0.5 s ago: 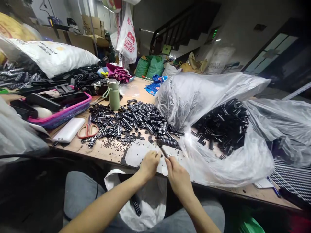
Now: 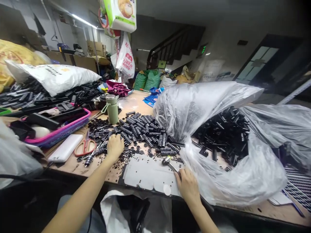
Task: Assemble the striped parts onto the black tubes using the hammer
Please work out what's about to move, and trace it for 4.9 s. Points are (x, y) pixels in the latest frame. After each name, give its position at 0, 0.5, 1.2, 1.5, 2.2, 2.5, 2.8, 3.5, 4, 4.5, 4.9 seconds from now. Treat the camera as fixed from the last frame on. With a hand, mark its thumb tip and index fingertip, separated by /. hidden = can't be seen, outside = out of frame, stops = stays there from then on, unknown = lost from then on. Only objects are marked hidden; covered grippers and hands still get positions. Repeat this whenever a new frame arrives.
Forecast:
hammer with black grip: (180, 175) (186, 184) (186, 184) (186, 184) (186, 184) (186, 184) (186, 184) (186, 184) (186, 184) (186, 184) (183, 184)
black-and-white striped roller: hidden hidden hidden (122, 146) (153, 165) (155, 167) (150, 164) (154, 170) (151, 184) (153, 182) (147, 176)
black plastic tube: hidden hidden hidden hidden hidden hidden (199, 153) (164, 174) (156, 183) (155, 178) (150, 174)
left hand: (123, 139)/(120, 137) (129, 143)/(124, 133) (124, 139)/(123, 135) (125, 148)/(127, 139) (157, 166)/(157, 156) (161, 168)/(158, 157) (159, 167)/(154, 156) (163, 169)/(161, 168) (157, 166)/(160, 166) (157, 178)/(159, 166) (147, 177)/(152, 172)
right hand: (175, 174)/(177, 177) (218, 146)/(221, 143) (140, 146)/(140, 145) (129, 146)/(132, 147) (202, 152)/(204, 151) (196, 153)/(199, 152) (197, 152)/(198, 153) (159, 193)/(165, 155) (151, 209)/(160, 164) (152, 190)/(159, 166) (183, 185)/(184, 188)

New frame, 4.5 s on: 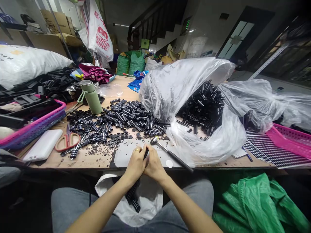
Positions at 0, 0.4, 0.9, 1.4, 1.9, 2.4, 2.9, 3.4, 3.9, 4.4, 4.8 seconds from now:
hammer with black grip: (171, 155) (170, 155) (162, 160) (159, 155) (164, 152) (170, 154) stops
black-and-white striped roller: (143, 159) (138, 155) (135, 156) (141, 159) hidden hidden hidden hidden hidden hidden hidden
black plastic tube: (145, 155) (141, 153) (134, 156) (143, 159) hidden hidden hidden hidden hidden hidden hidden
left hand: (146, 155)/(148, 145) (138, 156)/(143, 151) (151, 165)/(146, 149) (143, 159)/(147, 155) (109, 135)/(109, 130) (122, 142)/(118, 134) (113, 142)/(118, 138) (109, 137)/(111, 133) (141, 155)/(152, 148) (131, 148)/(133, 146) (135, 148)/(138, 144)
right hand: (143, 166)/(148, 145) (170, 156)/(171, 158) (161, 164)/(158, 169) (159, 157)/(162, 163) (156, 147)/(158, 144) (139, 137)/(139, 138) (135, 134)/(135, 134) (130, 124)/(130, 127) (144, 153)/(146, 158) (141, 142)/(141, 142) (139, 139)/(140, 144)

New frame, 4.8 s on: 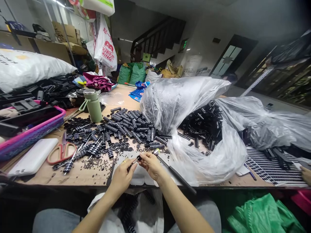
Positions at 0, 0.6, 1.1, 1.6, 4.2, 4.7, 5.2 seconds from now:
black-and-white striped roller: (132, 165) (123, 161) (125, 160) (124, 163) (142, 159) (144, 164) (145, 170)
black plastic tube: hidden hidden hidden hidden (183, 145) (159, 167) (159, 175)
left hand: (136, 164)/(139, 159) (128, 160)/(129, 155) (129, 158)/(130, 152) (129, 160)/(130, 153) (151, 160)/(145, 151) unknown
right hand: (141, 153)/(142, 158) (136, 149)/(134, 150) (132, 150)/(133, 151) (131, 155)/(130, 156) (193, 143)/(187, 144) (157, 182)/(157, 153) (154, 200)/(156, 154)

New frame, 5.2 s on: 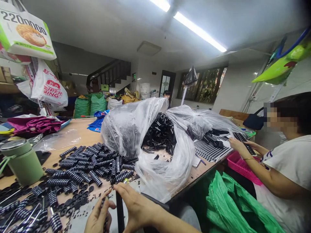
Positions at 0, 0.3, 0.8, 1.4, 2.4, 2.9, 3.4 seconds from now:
hammer with black grip: (147, 196) (147, 196) (147, 196) (147, 196) (144, 196) (144, 197) (147, 205)
black-and-white striped roller: (104, 215) (110, 218) (110, 225) (118, 216) (116, 214) (117, 216) (115, 214)
black plastic tube: (120, 212) (114, 217) (113, 221) (119, 214) (120, 212) (120, 214) (118, 211)
left hand: (112, 198)/(111, 191) (113, 196)/(113, 194) (116, 194)/(117, 202) (113, 216)/(119, 202) (112, 218)/(122, 207) (111, 220)/(121, 210) (105, 222)/(118, 208)
right hand: outside/(113, 187) outside/(109, 195) outside/(112, 193) (117, 232)/(115, 196) (137, 194)/(138, 192) (140, 198)/(143, 194) (144, 203)/(145, 208)

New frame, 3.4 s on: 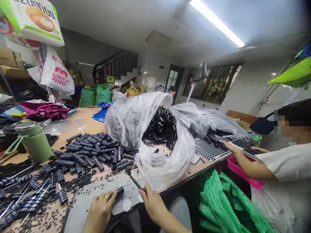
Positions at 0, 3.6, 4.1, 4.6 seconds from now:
hammer with black grip: (144, 192) (148, 181) stops
black-and-white striped roller: (115, 196) (114, 195) outside hidden
black plastic tube: (118, 194) (115, 194) outside hidden
left hand: (106, 201)/(118, 191) (112, 199)/(120, 191) outside/(116, 223) (100, 208)/(105, 192)
right hand: (142, 190)/(142, 194) (114, 206)/(114, 192) (124, 184)/(120, 180) (127, 154)/(129, 153)

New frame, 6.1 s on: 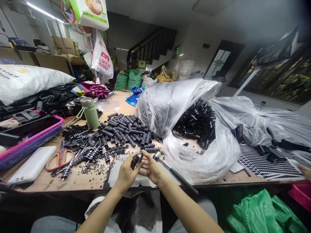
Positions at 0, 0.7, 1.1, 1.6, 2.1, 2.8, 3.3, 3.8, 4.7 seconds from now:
hammer with black grip: (175, 173) (175, 173) (175, 173) (175, 173) (174, 174) (155, 177) (169, 168) (177, 178) (177, 178)
black-and-white striped roller: (135, 162) (134, 175) (137, 176) (143, 171) (142, 171) (138, 173) (149, 187) hidden hidden
black plastic tube: (140, 158) (137, 173) (139, 175) (145, 170) (145, 170) (136, 173) (151, 186) hidden hidden
left hand: (141, 161)/(140, 155) (139, 155)/(142, 157) (144, 159)/(145, 162) (137, 172)/(145, 168) (138, 172)/(144, 168) (152, 182)/(149, 166) (145, 192)/(155, 184) (137, 184)/(136, 170) (147, 158)/(146, 159)
right hand: (144, 151)/(140, 155) (134, 195)/(137, 152) (136, 195)/(140, 157) (148, 181)/(153, 157) (170, 168)/(169, 172) (154, 174)/(154, 181) (165, 165)/(166, 170) (156, 153)/(155, 151) (183, 136)/(180, 134)

